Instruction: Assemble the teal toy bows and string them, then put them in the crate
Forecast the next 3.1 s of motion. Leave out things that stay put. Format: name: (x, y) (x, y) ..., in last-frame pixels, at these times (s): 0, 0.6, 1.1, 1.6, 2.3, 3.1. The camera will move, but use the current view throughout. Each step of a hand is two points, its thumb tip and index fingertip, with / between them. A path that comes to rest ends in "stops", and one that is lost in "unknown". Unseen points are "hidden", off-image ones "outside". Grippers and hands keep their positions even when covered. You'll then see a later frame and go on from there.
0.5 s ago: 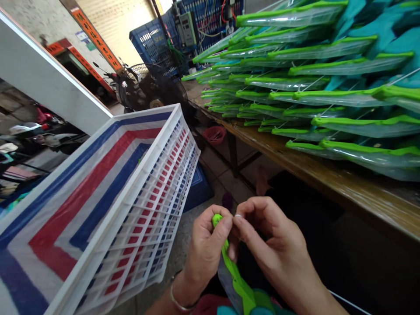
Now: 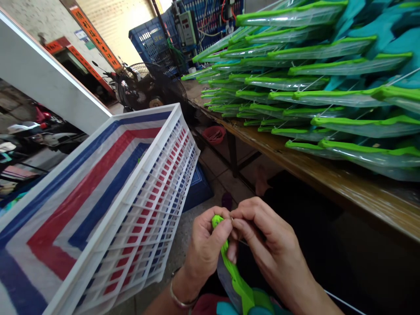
teal and green toy bow: (251, 301) (251, 305) (251, 307) (261, 314) outside outside
white bowstring: (336, 297) (332, 295) (333, 296) outside (297, 273) (297, 280)
left hand: (232, 219)/(232, 226) (229, 217)/(232, 227) (226, 216)/(231, 226) (232, 218)/(236, 229) (251, 226)/(252, 241) (264, 238)/(265, 255)
right hand: (238, 218)/(233, 225) (239, 222)/(233, 221) (236, 226)/(228, 211) (242, 226)/(239, 232) (317, 248)/(311, 246) (302, 262)/(294, 269)

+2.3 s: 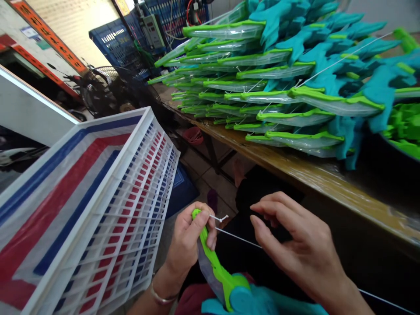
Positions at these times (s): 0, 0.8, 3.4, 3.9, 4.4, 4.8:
teal and green toy bow: (243, 297) outside (241, 7) stops
white crate with striped lining: (82, 213) (82, 213) (82, 213) (54, 229) (73, 245) (93, 225)
left hand: (209, 210)/(211, 223) (217, 217)/(220, 232) (205, 81)/(191, 73) (103, 208)/(109, 196) (134, 242)/(146, 210) (172, 275)/(164, 233)
right hand: (252, 216)/(248, 215) (241, 229)/(238, 237) unknown

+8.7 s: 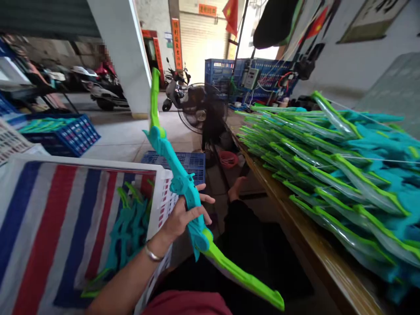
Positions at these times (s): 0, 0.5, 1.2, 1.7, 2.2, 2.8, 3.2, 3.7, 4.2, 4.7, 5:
teal and green toy bow: (187, 192) (191, 194) (211, 207) (217, 210) (217, 208) (216, 206) (216, 206) (219, 209) (219, 213) (218, 215) (219, 217)
small green plastic cap: hidden hidden (224, 220) (217, 209) (218, 208) (217, 208) (217, 210) (217, 214) (216, 218) stops
left hand: (208, 207)/(205, 186) (197, 198)/(212, 201) (220, 214)/(221, 205) (223, 221)/(224, 209) (216, 212)/(223, 211) (216, 208)/(221, 217) (219, 211)/(225, 214) (214, 218)/(222, 217) (214, 222)/(221, 218) (215, 222)/(222, 220) (215, 225)/(219, 226)

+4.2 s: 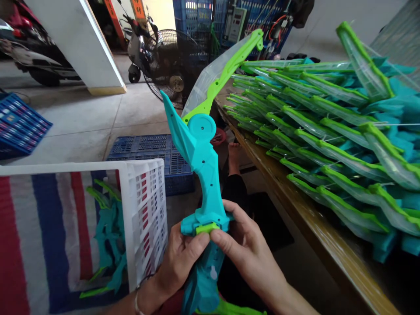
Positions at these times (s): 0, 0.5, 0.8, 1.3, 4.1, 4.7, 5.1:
teal and green toy bow: (210, 220) (209, 221) (210, 223) (210, 222) (233, 228) (256, 239) (256, 238)
left hand: (205, 233)/(213, 223) (206, 230)/(215, 224) (206, 233)/(211, 230) (206, 232)/(214, 229) (235, 233)/(232, 225) (259, 255)/(257, 241) (260, 252)/(256, 239)
right hand: (212, 229)/(212, 206) (218, 232)/(215, 228) (219, 235)/(214, 233) (211, 230)/(211, 213) unknown

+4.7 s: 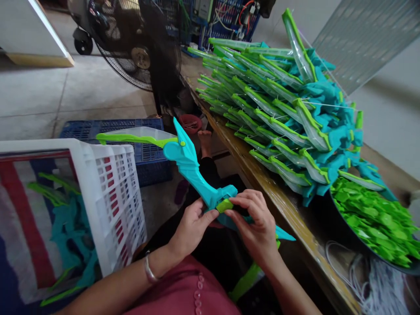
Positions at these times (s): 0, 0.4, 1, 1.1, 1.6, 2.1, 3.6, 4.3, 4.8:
teal and green toy bow: (220, 199) (220, 199) (218, 196) (218, 196) (218, 194) (219, 197) (226, 199) (210, 188) (201, 184)
small green plastic cap: (224, 206) (226, 208) (227, 206) (224, 204) (220, 198) (221, 201) (224, 201) (206, 190) (198, 187)
white bowstring: hidden hidden hidden hidden hidden hidden hidden (347, 251) (365, 252)
left hand: (221, 209)/(222, 202) (222, 207)/(221, 201) (220, 204)/(218, 200) (219, 203)/(218, 199) (219, 203)/(218, 199) (219, 204)/(218, 203) (228, 206)/(225, 207) (208, 178)/(211, 179) (196, 174)/(200, 175)
right hand: (228, 208)/(229, 203) (229, 210)/(225, 203) (230, 210)/(229, 204) (228, 207)/(230, 202) (224, 197)/(221, 193) (223, 200)/(224, 187) (227, 197)/(228, 194) (334, 259)/(331, 262) (356, 256)/(348, 252)

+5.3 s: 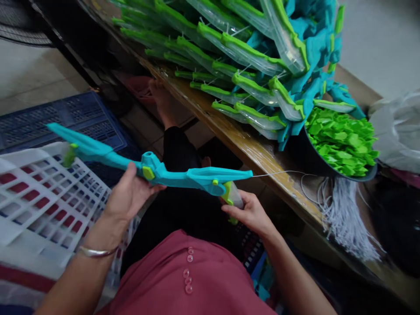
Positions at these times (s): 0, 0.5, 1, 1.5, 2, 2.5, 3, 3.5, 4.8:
teal and green toy bow: (152, 170) (167, 189) (166, 202) (166, 211) (149, 195) (160, 191) (158, 195) (159, 189) (77, 218)
small green plastic cap: (148, 173) (153, 188) (158, 202) (162, 216) (146, 192) (155, 191) (152, 198) (154, 192) (77, 227)
white bowstring: (279, 172) (257, 172) (271, 185) (229, 197) (220, 190) (227, 200) (191, 189) (198, 206) (228, 156)
left hand: (137, 163)/(151, 171) (202, 190)/(210, 176) (211, 201)/(213, 196) (215, 233)/(213, 200) (146, 223)/(159, 230) (169, 193)/(173, 179) (179, 197)/(183, 183) (187, 196)/(191, 186) (135, 193)/(127, 177)
right hand: (222, 206)/(225, 204) (217, 206)/(221, 206) (227, 209)/(236, 213) (236, 218)/(246, 220) (234, 225)/(228, 215) (234, 225)/(228, 214) (204, 221)/(195, 228) (195, 160)/(186, 164) (259, 171)/(258, 163)

